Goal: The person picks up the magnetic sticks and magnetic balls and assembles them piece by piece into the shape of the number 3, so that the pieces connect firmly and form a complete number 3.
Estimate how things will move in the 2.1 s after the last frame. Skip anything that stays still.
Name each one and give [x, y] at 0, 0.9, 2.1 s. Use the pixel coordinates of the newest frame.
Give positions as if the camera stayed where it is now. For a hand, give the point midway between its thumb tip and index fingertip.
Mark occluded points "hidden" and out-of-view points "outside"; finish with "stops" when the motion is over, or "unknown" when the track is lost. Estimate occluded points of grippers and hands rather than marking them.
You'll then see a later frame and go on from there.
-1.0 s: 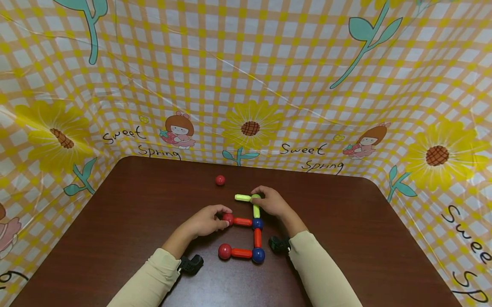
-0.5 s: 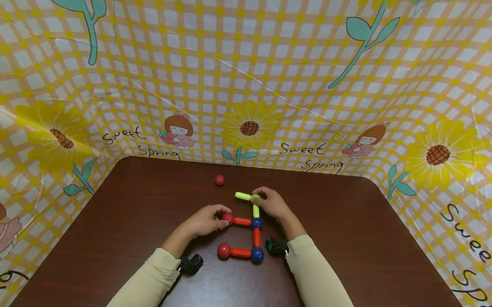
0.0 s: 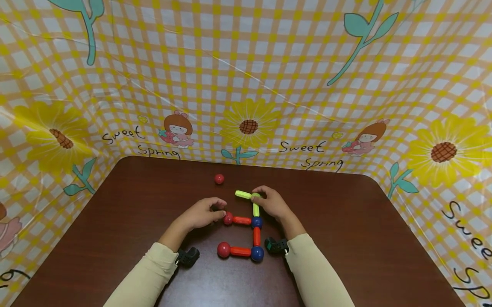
red magnetic ball: [219, 179] [220, 177] [228, 190]
left hand: [240, 209] [235, 177] [243, 189]

